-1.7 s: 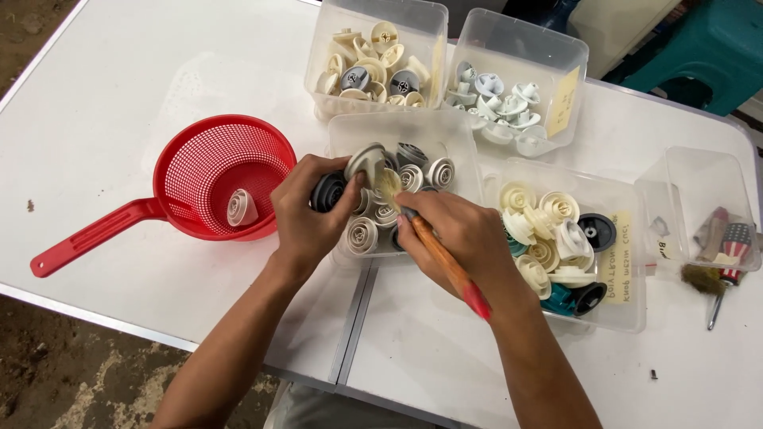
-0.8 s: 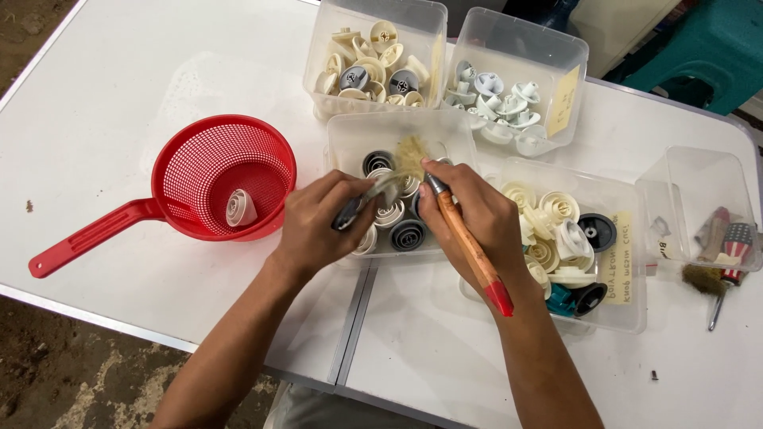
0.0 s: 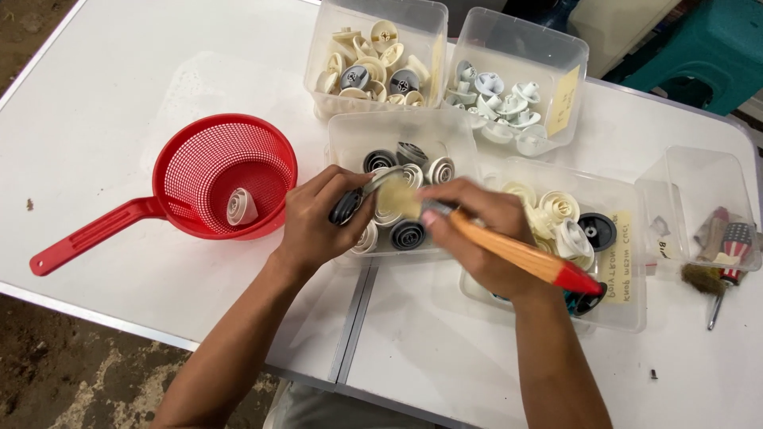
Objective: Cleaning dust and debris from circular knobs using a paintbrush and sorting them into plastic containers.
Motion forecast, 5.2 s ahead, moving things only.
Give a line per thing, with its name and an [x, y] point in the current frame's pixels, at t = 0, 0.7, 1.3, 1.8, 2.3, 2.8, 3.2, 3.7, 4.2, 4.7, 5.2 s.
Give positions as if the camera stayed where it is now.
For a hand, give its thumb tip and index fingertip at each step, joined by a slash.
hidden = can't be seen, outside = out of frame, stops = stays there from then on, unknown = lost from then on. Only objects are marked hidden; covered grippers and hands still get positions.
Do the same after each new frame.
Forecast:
wooden paintbrush with red tip: [495, 242] [430, 221] [442, 232] [471, 234] [458, 244] [446, 253] [433, 251] [438, 253] [430, 255] [492, 218] [415, 248]
light grey round knob: [384, 179] [387, 178] [382, 176] [366, 164] [369, 165] [365, 165] [364, 162] [360, 163] [355, 159] [386, 167] [386, 185]
dark grey round knob: [347, 206] [340, 194] [346, 195] [327, 185] [335, 186] [330, 186] [332, 184] [327, 185] [327, 187] [344, 190] [341, 194]
left hand: [375, 193]/[373, 186] [379, 187]/[374, 171] [378, 191]/[377, 146] [352, 171]/[355, 135] [355, 173]/[355, 138] [350, 172]/[354, 138] [350, 167]/[353, 137] [340, 159]/[354, 134] [330, 150]/[353, 133] [372, 181]/[362, 136] [288, 157]/[341, 151]
right hand: [431, 206]/[425, 191] [397, 209]/[406, 177] [410, 211]/[417, 171] [422, 220]/[419, 193] [419, 228]/[412, 211] [406, 225]/[399, 210] [403, 221]/[394, 206] [400, 226]/[388, 209] [398, 224]/[382, 207] [458, 197]/[446, 176] [381, 222]/[370, 210]

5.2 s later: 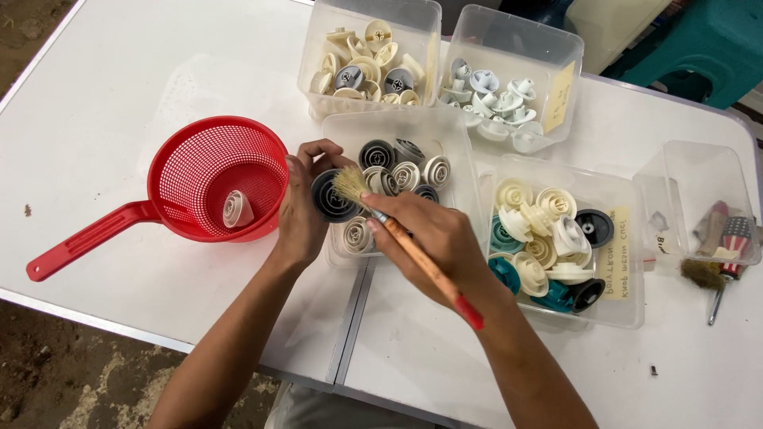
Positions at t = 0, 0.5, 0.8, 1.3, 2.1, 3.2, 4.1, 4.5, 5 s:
wooden paintbrush with red tip: [409, 247] [410, 250] [406, 213] [441, 204] [452, 235] [458, 236] [466, 240] [458, 251] [459, 242]
dark grey round knob: [336, 194] [339, 181] [367, 190] [373, 167] [360, 163] [368, 169] [365, 181] [366, 181] [363, 172]
left hand: [282, 158]/[336, 151] [307, 155]/[342, 151] [335, 169]/[364, 156] [353, 175]/[367, 140] [345, 175]/[357, 138] [363, 191]/[361, 143] [337, 166]/[371, 147] [346, 173]/[370, 142] [351, 175]/[370, 140]
right hand: [375, 221]/[364, 209] [374, 224]/[365, 212] [365, 222]/[392, 181] [397, 197]/[417, 155] [414, 211]/[397, 197] [421, 212]/[403, 207] [427, 212]/[411, 209] [416, 217]/[401, 216] [416, 216]/[397, 214]

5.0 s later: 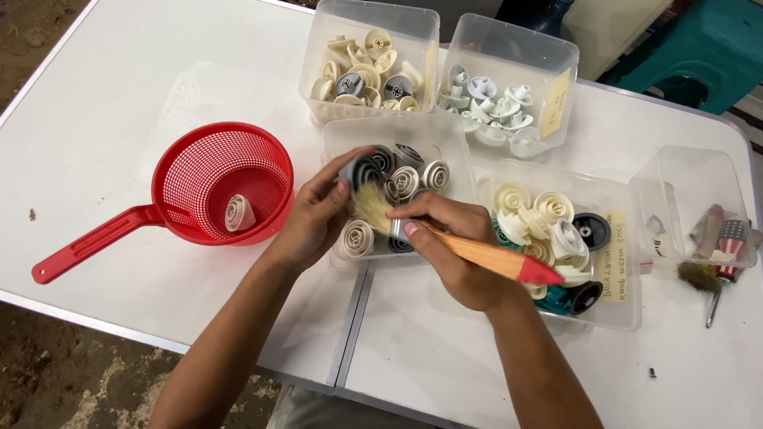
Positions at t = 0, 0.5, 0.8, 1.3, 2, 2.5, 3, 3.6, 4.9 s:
wooden paintbrush with red tip: [457, 244] [439, 248] [420, 256] [432, 240] [441, 258] [449, 253] [463, 254] [428, 253] [441, 249]
dark grey round knob: [362, 176] [351, 183] [344, 188] [367, 180] [367, 178] [367, 181] [361, 172] [358, 169] [377, 195]
left hand: [351, 179]/[369, 146] [340, 170]/[362, 155] [346, 179]/[356, 163] [347, 193]/[367, 142] [353, 196]/[367, 142] [372, 196]/[371, 144] [373, 192]/[362, 142] [369, 191]/[358, 144] [384, 221]/[383, 163]
right hand: [414, 219]/[396, 217] [402, 225]/[384, 221] [390, 228]/[375, 217] [403, 212]/[388, 205] [402, 225]/[389, 224] [407, 223]/[398, 229] [413, 216]/[396, 213] [397, 219]/[395, 215] [406, 225]/[395, 216]

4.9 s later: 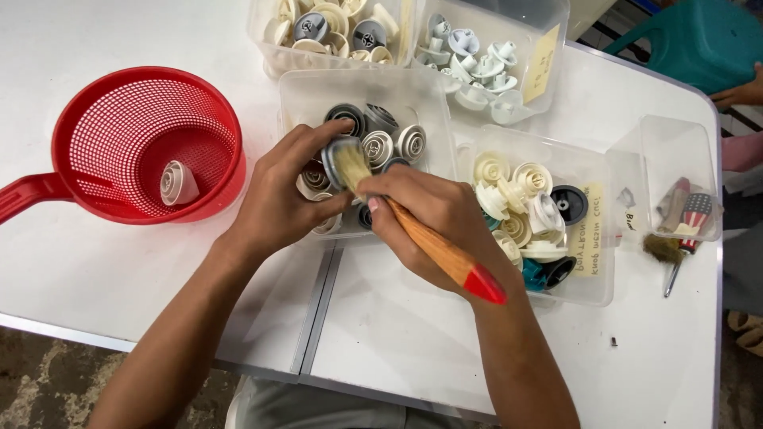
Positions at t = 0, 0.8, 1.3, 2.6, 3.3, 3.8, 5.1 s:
wooden paintbrush with red tip: [417, 229] [416, 230] [400, 235] [392, 240] [425, 230] [404, 226] [423, 220]
right hand: [377, 200]/[364, 189] [375, 195]/[365, 181] [368, 207]/[364, 204] [357, 214]/[354, 212] [375, 203]/[362, 174] [363, 196]/[357, 184] [375, 196]/[367, 183]

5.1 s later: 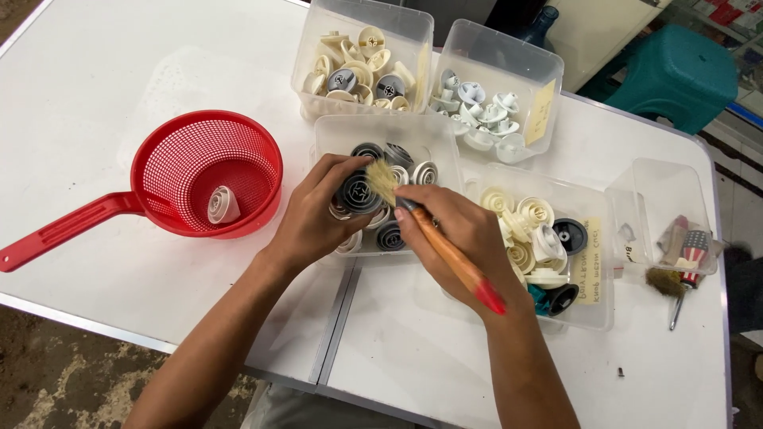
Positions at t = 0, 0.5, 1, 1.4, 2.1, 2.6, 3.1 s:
wooden paintbrush with red tip: [435, 238] [416, 240] [414, 241] [431, 242] [422, 248] [483, 233] [460, 239]
dark grey round knob: [359, 192] [357, 190] [361, 201] [366, 206] [365, 197] [369, 238] [369, 238]
left hand: [367, 214]/[371, 157] [360, 216]/[369, 158] [354, 214]/[367, 162] [354, 214]/[361, 178] [354, 211]/[360, 182] [283, 177]/[314, 158] [233, 214]/[232, 197]
right hand: [396, 218]/[389, 206] [386, 219]/[380, 206] [384, 215]/[377, 208] [389, 217]/[382, 209] [390, 232]/[382, 226] [437, 210]/[423, 206] [412, 220]/[402, 216]

